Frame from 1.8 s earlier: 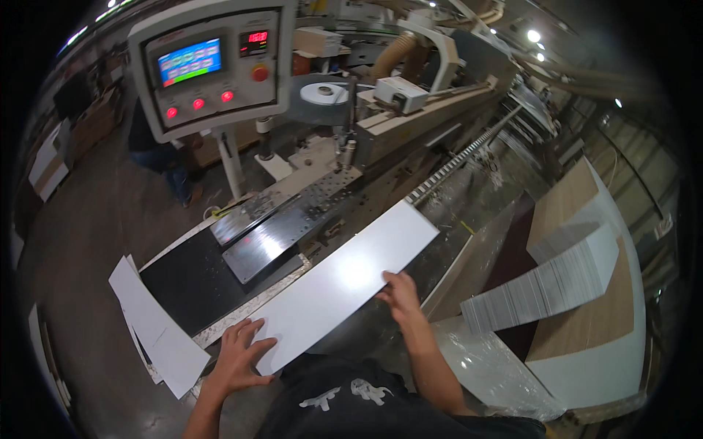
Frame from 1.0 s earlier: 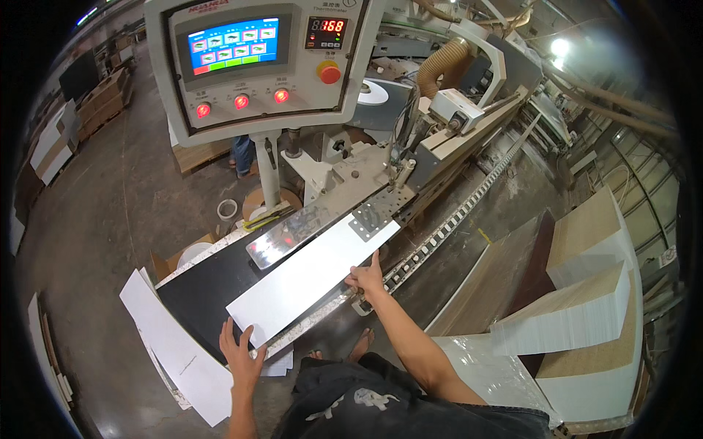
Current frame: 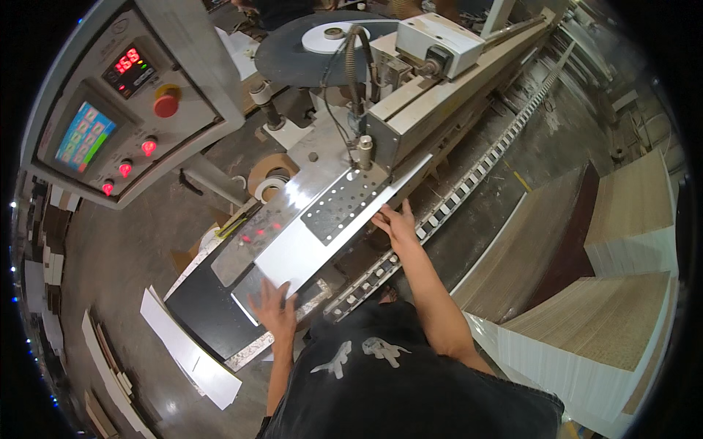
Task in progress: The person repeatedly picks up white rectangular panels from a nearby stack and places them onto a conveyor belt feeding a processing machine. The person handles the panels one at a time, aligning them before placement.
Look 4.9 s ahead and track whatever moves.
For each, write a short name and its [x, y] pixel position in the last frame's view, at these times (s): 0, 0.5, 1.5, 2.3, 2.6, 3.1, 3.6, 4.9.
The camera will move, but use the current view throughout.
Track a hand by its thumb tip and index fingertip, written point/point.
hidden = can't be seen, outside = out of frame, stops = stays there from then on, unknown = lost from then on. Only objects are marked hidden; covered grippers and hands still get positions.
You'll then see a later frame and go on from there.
white rectangular panel: [335, 223] [384, 194] hidden hidden hidden hidden hidden hidden
white rectangular panel: [657, 340] [657, 340] [657, 340] [605, 434] [500, 417] [298, 346] [266, 304] [337, 216]
left hand: [294, 297]/[287, 285] [328, 277]/[321, 258] [605, 411]/[629, 385] outside outside [281, 414]/[270, 400] [253, 373]/[242, 356] [300, 297]/[292, 286]
right hand: [382, 208]/[403, 203] [372, 230]/[348, 225] [465, 389]/[462, 375] [578, 424]/[584, 389] [541, 406]/[541, 387] [328, 333]/[327, 323] [303, 303]/[332, 269] [360, 222]/[393, 199]

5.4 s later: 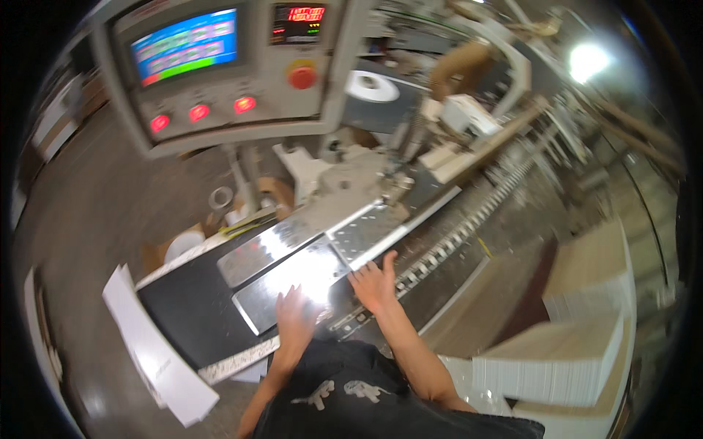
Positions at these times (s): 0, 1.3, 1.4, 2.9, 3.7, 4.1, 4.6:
white rectangular panel: [611, 353] [612, 342] [612, 341] [285, 331] [280, 292] [327, 267] [350, 244]
left hand: [319, 308]/[310, 294] [588, 386]/[603, 352] [590, 385]/[603, 352] [229, 408]/[229, 376] [221, 370]/[204, 351] [245, 354]/[232, 336] [301, 309]/[292, 294]
right hand: [396, 251]/[357, 252] [407, 424]/[401, 425] [412, 424]/[410, 421] [309, 315]/[322, 303] [299, 310]/[338, 282] [332, 287]/[365, 261] [376, 253]/[383, 245]

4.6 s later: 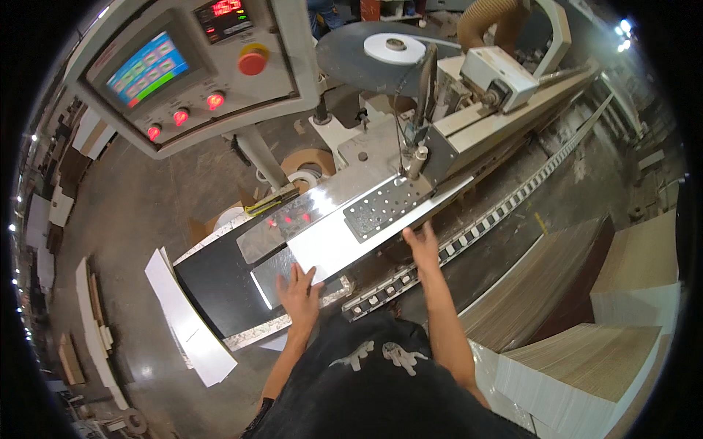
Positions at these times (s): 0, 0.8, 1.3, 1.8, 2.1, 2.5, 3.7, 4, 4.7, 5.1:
white rectangular panel: [368, 222] [451, 191] hidden hidden hidden hidden hidden hidden hidden hidden
white rectangular panel: [638, 379] [638, 379] [638, 379] [632, 381] [607, 417] [496, 415] [286, 279] [289, 274] [349, 242] [378, 220]
left hand: [320, 285]/[311, 269] [344, 322]/[361, 329] outside/[593, 414] [589, 426]/[616, 394] outside/[578, 438] outside/[300, 394] [241, 337]/[224, 319] [241, 339]/[225, 323] [284, 315]/[266, 305] [335, 281]/[309, 266]
right hand: [403, 231]/[416, 221] [413, 290]/[417, 276] [402, 409]/[401, 406] [426, 425]/[429, 420] [476, 434]/[483, 411] [493, 437]/[501, 412] [319, 282]/[359, 267] [319, 282]/[357, 266] [378, 244]/[411, 231] [405, 227]/[426, 232]

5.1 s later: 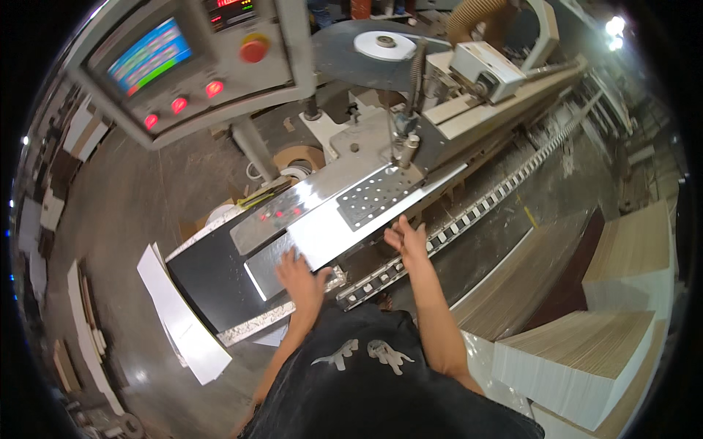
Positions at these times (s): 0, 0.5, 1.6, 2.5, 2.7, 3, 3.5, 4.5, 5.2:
white rectangular panel: [371, 211] [427, 200] hidden hidden hidden hidden hidden hidden hidden
white rectangular panel: [628, 368] [628, 368] [630, 351] [487, 377] [395, 336] [309, 317] [281, 281] [315, 245] [365, 208]
left hand: [327, 272]/[302, 257] [315, 313]/[327, 312] [593, 409]/[616, 382] outside/[274, 391] [252, 369]/[249, 346] [234, 363]/[231, 350] [226, 336]/[220, 325] [253, 321]/[238, 310] [327, 267]/[304, 256]
right hand: [398, 219]/[418, 225] [410, 226]/[392, 224] [424, 396]/[425, 391] [491, 400]/[495, 380] [397, 369]/[396, 351] [332, 321]/[331, 308] [300, 289]/[326, 270] [321, 274]/[367, 244] [384, 231]/[381, 232]

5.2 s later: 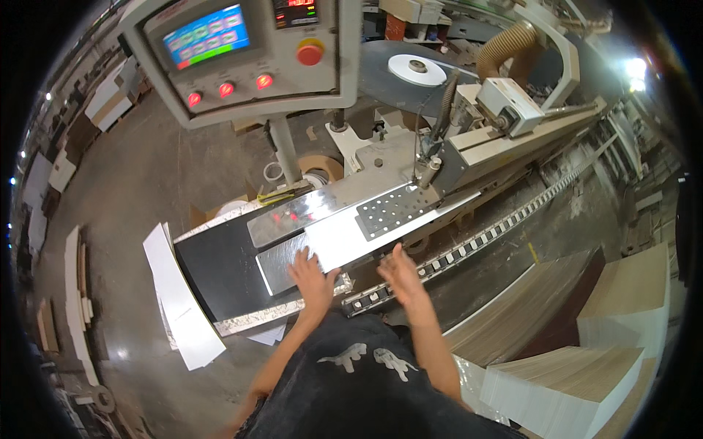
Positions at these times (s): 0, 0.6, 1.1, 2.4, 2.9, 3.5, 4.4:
white rectangular panel: [387, 219] [460, 210] hidden hidden hidden hidden hidden
white rectangular panel: [618, 395] [618, 395] [618, 395] [551, 386] [337, 330] [294, 273] [348, 235]
left hand: [339, 270]/[318, 256] [347, 307]/[348, 288] [465, 383]/[475, 373] outside/[470, 416] [236, 341]/[237, 329] [228, 296]/[225, 285] [275, 306]/[263, 279]
right hand: [400, 245]/[396, 246] [438, 268]/[420, 258] [375, 415]/[365, 415] outside/[571, 417] [390, 338]/[394, 329] [352, 269]/[366, 264] [392, 243]/[409, 243]

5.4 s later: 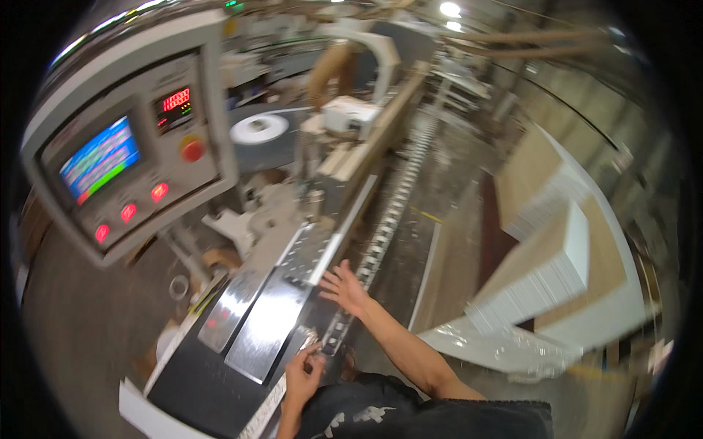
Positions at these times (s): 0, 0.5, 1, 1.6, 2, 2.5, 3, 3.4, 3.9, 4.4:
white rectangular panel: [577, 241] [577, 241] [577, 241] [573, 251] [521, 319] [307, 388] [263, 356] [258, 341] [283, 305] [302, 271]
left hand: [325, 362]/[318, 344] [391, 373]/[394, 348] [564, 305]/[556, 253] [559, 293]/[552, 247] [459, 430]/[395, 368] outside [222, 419]/[207, 411] [250, 423]/[218, 409] [263, 403]/[237, 387] [288, 345]/[263, 330]
right hand: [345, 262]/[328, 267] outside unknown

